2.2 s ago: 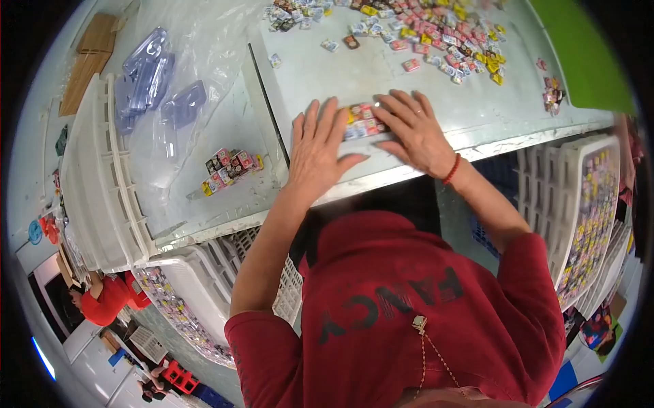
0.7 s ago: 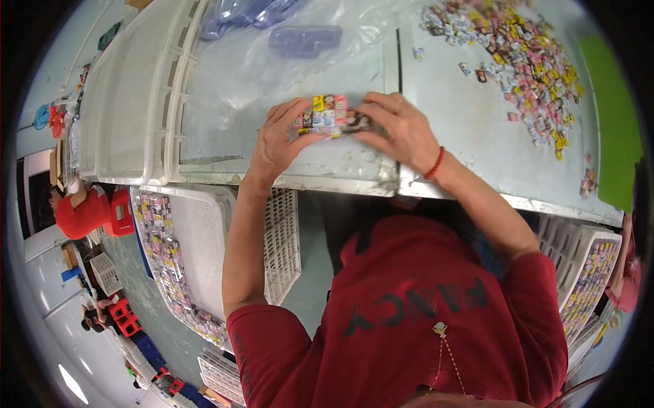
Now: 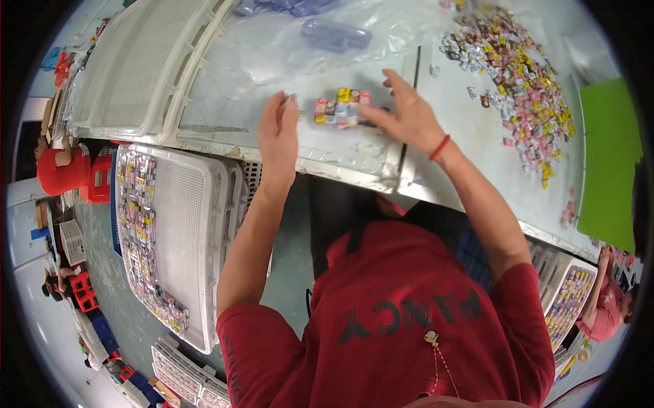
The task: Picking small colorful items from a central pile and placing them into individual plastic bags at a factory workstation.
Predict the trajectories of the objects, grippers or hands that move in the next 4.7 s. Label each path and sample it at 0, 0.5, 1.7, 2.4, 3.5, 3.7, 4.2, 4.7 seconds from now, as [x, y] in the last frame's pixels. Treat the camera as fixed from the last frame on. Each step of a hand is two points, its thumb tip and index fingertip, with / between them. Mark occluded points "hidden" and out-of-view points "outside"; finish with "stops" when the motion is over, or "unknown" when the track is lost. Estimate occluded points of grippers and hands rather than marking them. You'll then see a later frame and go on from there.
clear blister pack filled with colorful items: [342, 110] [341, 105] [352, 86] [361, 85] [412, 70] [373, 77] [217, 170] [180, 301]
clear blister pack filled with colorful items: [344, 100] [340, 97] [349, 82] [358, 81] [411, 76] [372, 81] [223, 170] [183, 303]
left hand: [299, 103]/[290, 93] [337, 108]/[346, 118] [356, 84]/[354, 95] [359, 81]/[360, 89] [387, 57]/[399, 69] [381, 77]/[382, 79] [214, 177]/[220, 158] [185, 304]/[183, 303]
right hand: [363, 112]/[386, 71] [340, 97]/[356, 93] [355, 82]/[367, 72] [361, 83]/[377, 71] [420, 48]/[405, 56] [385, 68]/[377, 68] [275, 103]/[278, 86] [271, 111]/[271, 99]

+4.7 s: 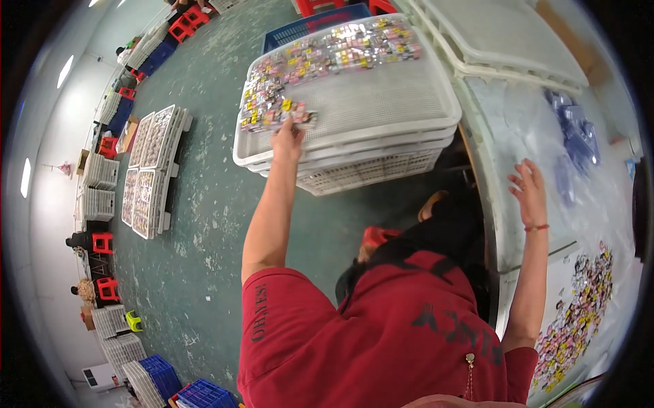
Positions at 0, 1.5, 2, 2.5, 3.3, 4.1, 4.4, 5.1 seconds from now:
clear blister pack filled with colorful items: [292, 115] [294, 124] [275, 130] hidden hidden hidden hidden hidden
clear blister pack filled with colorful items: [292, 118] [296, 115] [276, 117] hidden hidden hidden hidden hidden
clear plastic blister tray: [565, 178] [565, 178] [565, 178] [565, 178] [571, 191] [537, 311] [535, 315] [538, 307]
left hand: [293, 121]/[291, 119] [284, 143]/[277, 135] [278, 138]/[272, 133] [312, 73]/[280, 70] [555, 194]/[566, 173] [524, 311]/[528, 313] [512, 314]/[522, 316] [538, 293]/[536, 293]
right hand: [524, 165]/[522, 159] [530, 171]/[528, 167] [528, 174]/[526, 169] [515, 198]/[521, 190] [502, 249]/[510, 243] [539, 333]/[544, 330] [529, 337]/[533, 335] [529, 321]/[536, 326]

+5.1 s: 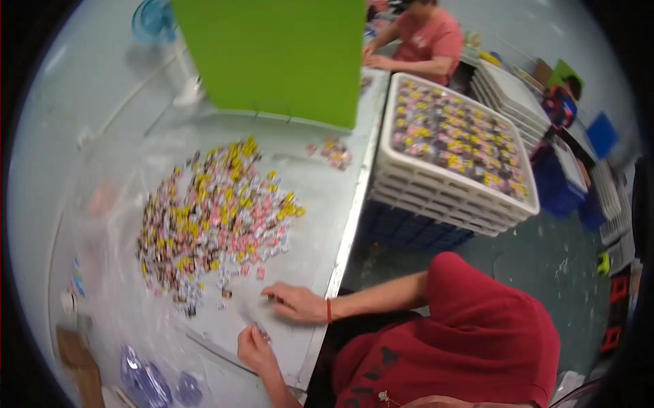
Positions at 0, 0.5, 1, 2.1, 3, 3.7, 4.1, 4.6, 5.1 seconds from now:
clear plastic blister tray: [260, 320] [274, 319] [275, 321] [268, 328] stops
small brown item: [226, 293] [226, 293] [226, 293] [230, 287] [236, 304] stops
small pale blue item: [221, 305] [221, 305] [221, 305] [225, 300] [235, 311] stops
left hand: [255, 327]/[256, 324] [267, 305]/[270, 305] [267, 321]/[266, 321] [235, 301]/[222, 293] [247, 307]/[234, 299] [250, 307]/[237, 296] [231, 300]/[222, 294] [218, 267]/[210, 259] [227, 261]/[221, 252]
right hand: [275, 308]/[265, 292] [260, 311]/[257, 293] [256, 315]/[257, 304] [240, 278]/[226, 273] [257, 292]/[248, 289] [252, 287]/[244, 282] [243, 261]/[235, 257] [231, 256]/[224, 253] [241, 256]/[235, 252]

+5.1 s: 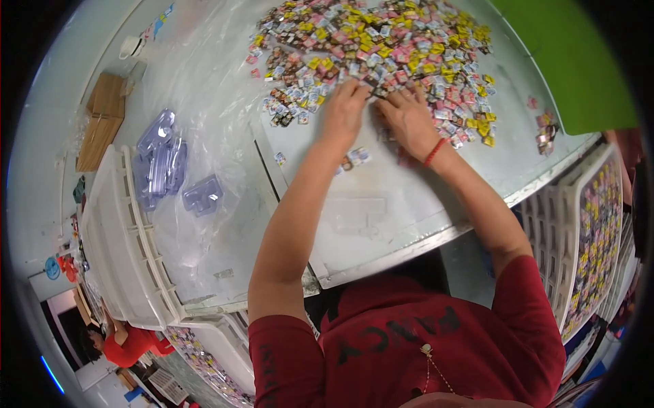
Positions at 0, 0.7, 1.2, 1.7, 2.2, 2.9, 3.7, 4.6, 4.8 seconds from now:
small brown item: hidden [289, 115] hidden hidden hidden [309, 143] [327, 162] [329, 174] [329, 175]
pile of small colorful items: [383, 56] [383, 41] [370, 53] [360, 57] [371, 65] [381, 71] [379, 94] stops
left hand: [363, 104]/[366, 90] [281, 84]/[293, 90] [285, 17]/[276, 30] outside/[317, 16] [338, 71]/[332, 71] [319, 152]/[315, 136] [332, 173]/[328, 153] [344, 181]/[339, 156] [341, 180]/[336, 157]
right hand: [383, 113]/[380, 103] [346, 63]/[352, 69] outside [316, 3]/[308, 1] [356, 55]/[344, 55] [346, 97]/[346, 90] [387, 151]/[384, 139] [368, 166]/[358, 146] [376, 167]/[368, 149]

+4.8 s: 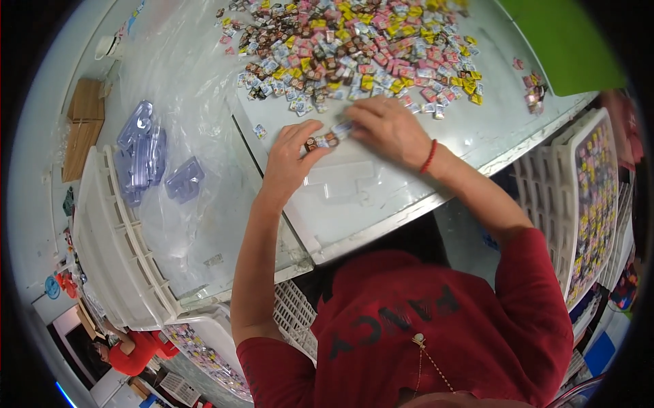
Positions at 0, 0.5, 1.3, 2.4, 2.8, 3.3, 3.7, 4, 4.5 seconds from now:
small pale blue item: [341, 131] [338, 132] [338, 132] [335, 119] [337, 118] [334, 120] [331, 119] [335, 130] [339, 130]
left hand: [324, 148]/[317, 125] [321, 121]/[316, 108] [315, 157]/[306, 132] [332, 144]/[328, 122] [332, 150]/[320, 124] [335, 144]/[322, 120] [332, 143]/[321, 121] [327, 145]/[320, 126] [338, 147]/[332, 116]
right hand: [360, 132]/[350, 113] [366, 86]/[360, 65] [386, 129]/[377, 111] [350, 126]/[341, 109] [364, 122]/[354, 97] [344, 128]/[336, 107] [342, 125]/[335, 110] [351, 131]/[338, 115] [354, 126]/[340, 108]

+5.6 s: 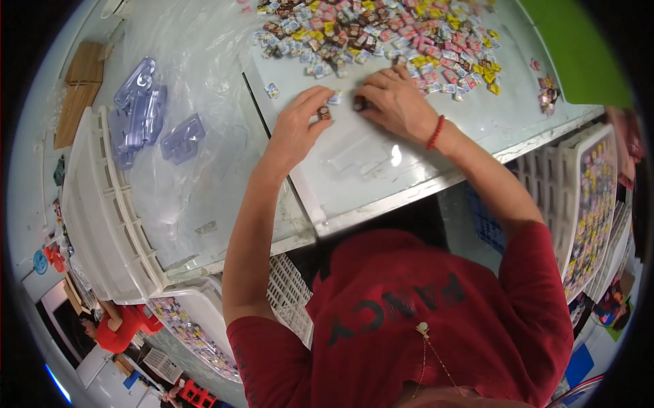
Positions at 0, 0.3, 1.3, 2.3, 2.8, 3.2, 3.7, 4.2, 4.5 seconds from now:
small brown item: [359, 103] [352, 98] [371, 144] [354, 149] [354, 149] hidden hidden hidden hidden
small pale blue item: [334, 98] [333, 100] [354, 152] [343, 149] hidden hidden hidden hidden hidden
small brown item: [324, 112] [321, 101] hidden hidden hidden hidden [324, 149] [324, 149] hidden
left hand: [328, 120]/[329, 94] [327, 108]/[329, 81] [350, 158]/[349, 144] [371, 110]/[372, 92] [379, 103]/[377, 84] [375, 126]/[373, 109] [370, 149]/[371, 134] [371, 153]/[371, 132] [347, 159]/[345, 146]
right hand: [366, 112]/[358, 95] [361, 107]/[355, 90] [379, 148]/[371, 134] [402, 94]/[396, 76] [392, 87]/[385, 73] [402, 112]/[397, 98] [393, 133]/[388, 120] [387, 140]/[383, 132] [385, 148]/[380, 133]

